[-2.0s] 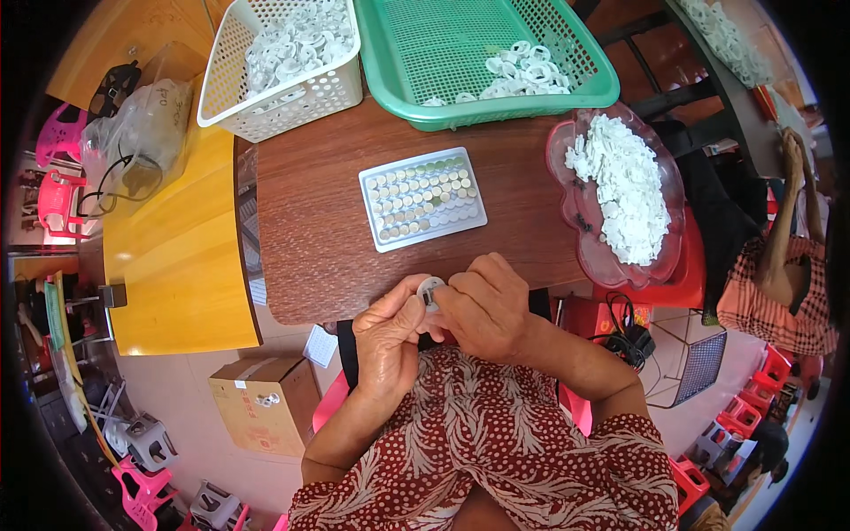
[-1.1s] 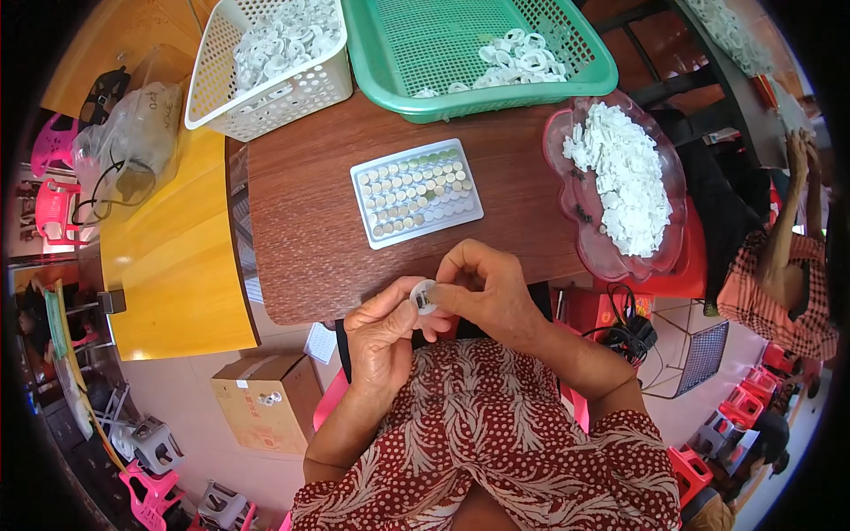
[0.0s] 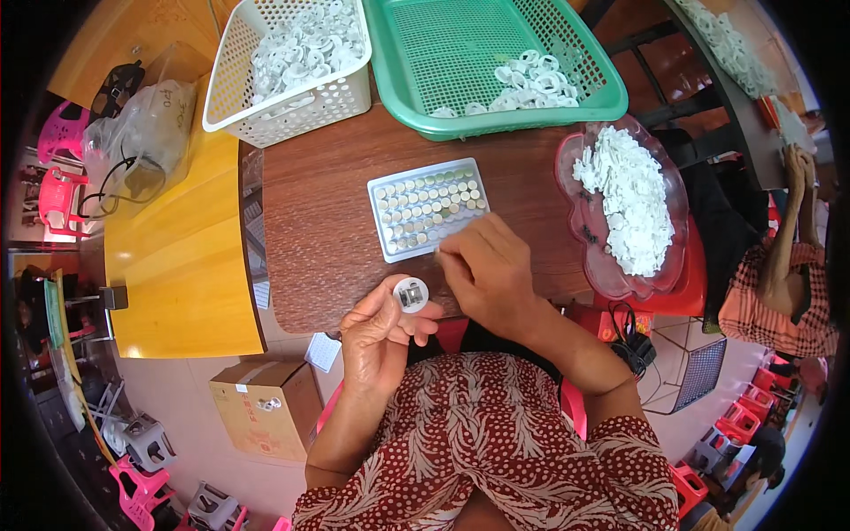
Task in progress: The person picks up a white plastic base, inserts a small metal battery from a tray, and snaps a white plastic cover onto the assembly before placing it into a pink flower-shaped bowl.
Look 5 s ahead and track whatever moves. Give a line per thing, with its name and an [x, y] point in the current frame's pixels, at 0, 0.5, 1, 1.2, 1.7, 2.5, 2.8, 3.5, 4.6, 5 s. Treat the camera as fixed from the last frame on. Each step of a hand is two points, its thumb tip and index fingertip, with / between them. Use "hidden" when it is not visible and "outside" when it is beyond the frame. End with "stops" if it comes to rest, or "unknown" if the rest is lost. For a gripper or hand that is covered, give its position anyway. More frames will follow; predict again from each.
round white plastic base: [410, 295] [432, 304] [435, 311] [439, 313] [437, 313] [439, 313] [442, 315] [433, 307] [429, 299] [426, 299]
small metal button battery: [437, 251] [437, 305] hidden hidden hidden hidden hidden hidden hidden hidden
left hand: [387, 292]/[409, 277] [418, 311]/[431, 289] [422, 316]/[434, 295] [426, 318]/[438, 297] [425, 319]/[436, 298] [431, 321]/[442, 300] [432, 322]/[444, 303] [425, 314]/[433, 290] [412, 300]/[425, 280] [420, 306]/[428, 281]
right hand: [451, 253]/[454, 250] [444, 311]/[453, 296] [455, 331]/[453, 307] [460, 334]/[454, 309] [454, 329]/[453, 314] [454, 321]/[453, 303] [454, 311]/[457, 301] [442, 303]/[445, 297] [443, 293]/[437, 287] [439, 295]/[439, 287]

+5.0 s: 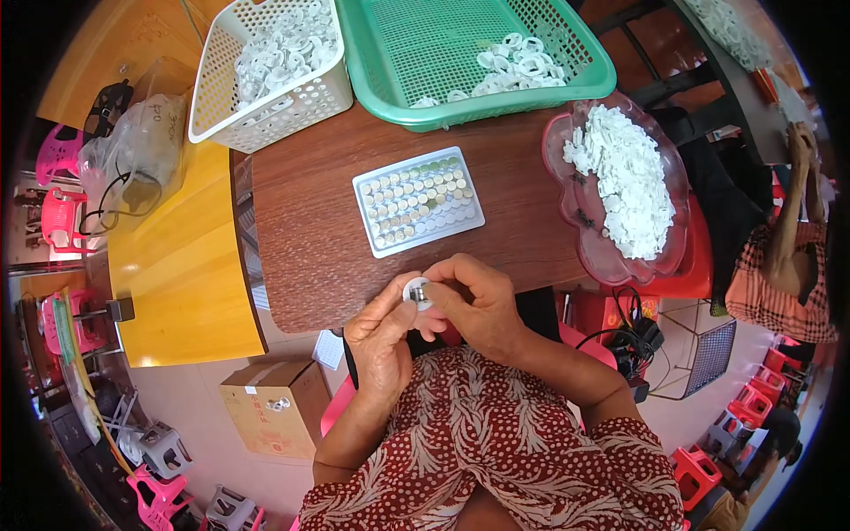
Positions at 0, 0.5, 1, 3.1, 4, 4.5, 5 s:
right hand: [429, 288]/[430, 281] [433, 293]/[436, 285] [432, 296]/[433, 290] [522, 291]/[524, 274] [589, 163]/[589, 152] [564, 157]/[572, 148] [571, 160]/[575, 160]

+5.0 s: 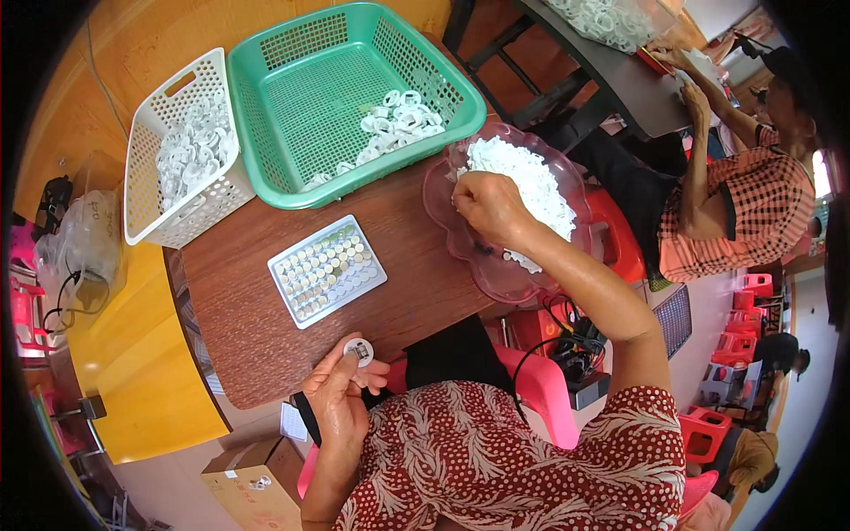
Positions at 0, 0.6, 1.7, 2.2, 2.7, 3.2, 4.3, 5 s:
round white plastic base: [359, 352] hidden [364, 349] [359, 331] [335, 340] [331, 337] [349, 344] [358, 349]
small white plastic cover: hidden hidden hidden [380, 333] [365, 356] hidden [373, 351] [362, 350]
right hand: [463, 197]/[467, 196] [462, 210]/[462, 205] [478, 228]/[474, 221] [402, 350]/[386, 333] [386, 346]/[375, 331] [368, 361]/[368, 352] [378, 356]/[374, 345] [371, 347]/[366, 340]

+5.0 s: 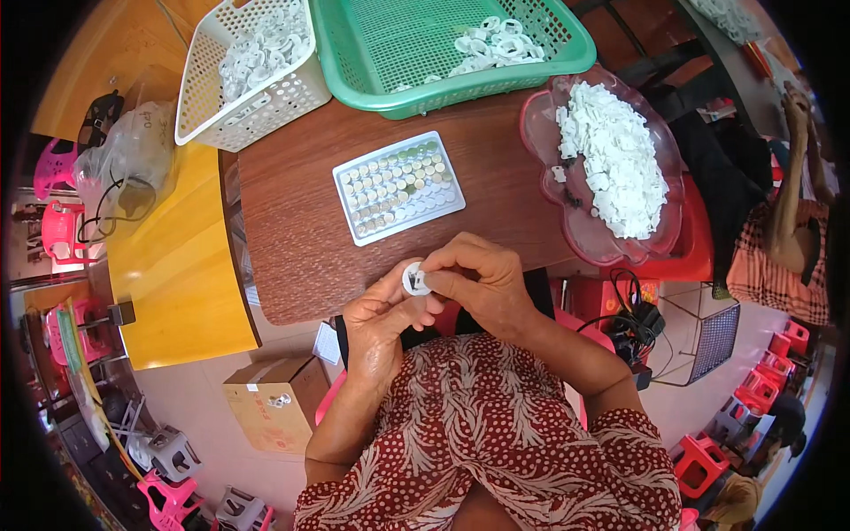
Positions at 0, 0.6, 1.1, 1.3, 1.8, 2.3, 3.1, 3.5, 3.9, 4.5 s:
round white plastic base: [417, 279] [417, 283] [420, 283] [421, 285] [416, 286] [415, 290] [409, 287] [247, 101] hidden hidden
left hand: [422, 297]/[420, 261] [421, 303]/[424, 265] [419, 304]/[423, 266] [421, 307]/[425, 267] [421, 302]/[422, 265] [410, 293]/[420, 279] [404, 288]/[407, 268] [232, 97]/[241, 89] [269, 127]/[247, 94] [335, 231]/[330, 206]
right hand: [433, 279]/[429, 270] [429, 280]/[425, 272] [435, 296]/[435, 283] [439, 293]/[421, 269] [434, 296]/[428, 271] [430, 293]/[437, 281] [422, 288]/[426, 289] [494, 240]/[495, 229] [513, 45]/[514, 42] [452, 73]/[453, 73]

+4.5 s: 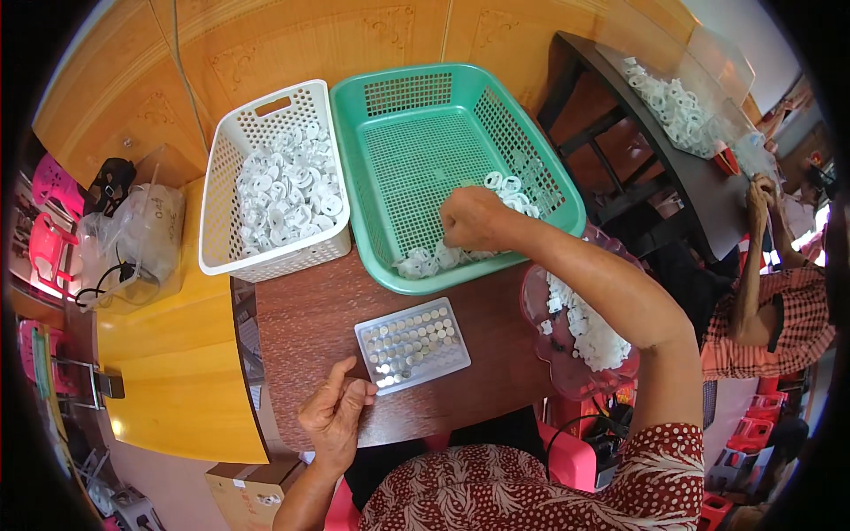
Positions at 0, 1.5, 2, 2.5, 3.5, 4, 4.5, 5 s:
round white plastic base: hidden [478, 355] [443, 406] [429, 426] [437, 431] [434, 429] [428, 431] [402, 426]
round white plastic base: hidden [475, 336] [476, 346] [477, 357] stops
left hand: [359, 383]/[353, 359] [484, 378]/[482, 354] [428, 410]/[437, 387] [408, 424]/[424, 411] [415, 426]/[435, 411] [420, 431]/[428, 412] [420, 430]/[425, 411] [399, 427]/[398, 408]
right hand: [458, 233]/[458, 232] [490, 328]/[498, 327] [451, 400]/[457, 397] [439, 422]/[436, 420] [429, 423]/[435, 414] [425, 419]/[435, 413] [423, 416]/[427, 410] [417, 375]/[413, 372]

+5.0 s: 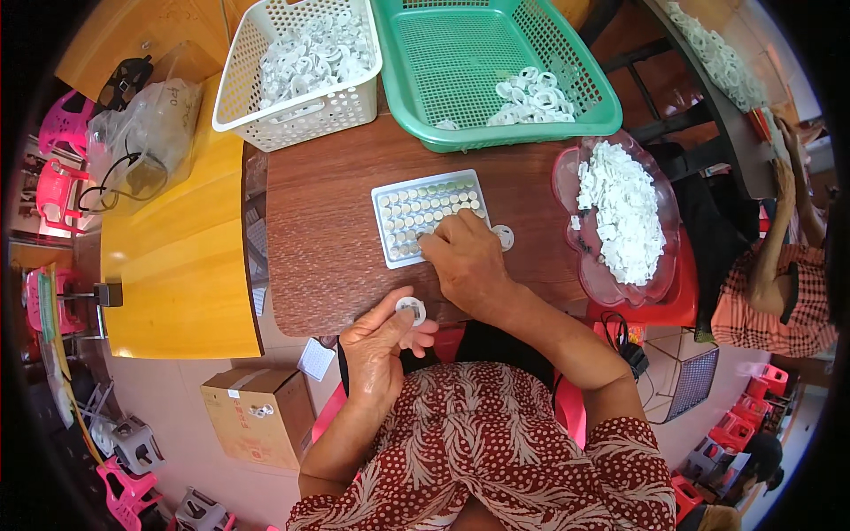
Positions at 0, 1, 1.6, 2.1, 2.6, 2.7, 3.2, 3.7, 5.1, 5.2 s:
round white plastic base: [410, 311] [419, 296] [429, 299] [421, 291] [430, 293] [434, 295] [442, 303] [447, 312] [423, 310] [422, 310]
small metal button battery: hidden [434, 294] [443, 300] [440, 306] [449, 308] [455, 298] [449, 303] hidden hidden hidden
left hand: [408, 310]/[408, 291] [417, 308]/[413, 279] [430, 310]/[423, 282] [434, 308]/[419, 273] [430, 305]/[425, 275] [432, 306]/[429, 278] [441, 316]/[439, 286] [446, 326]/[447, 298] [421, 312]/[425, 296] [419, 312]/[424, 296]
right hand: [434, 253]/[430, 248] [444, 298]/[452, 295] [453, 307]/[461, 302] [452, 314]/[453, 303] [459, 308]/[462, 301] [463, 300]/[468, 293] [459, 307]/[461, 297] [459, 319]/[465, 312] [435, 248]/[430, 237] [434, 244]/[429, 234]

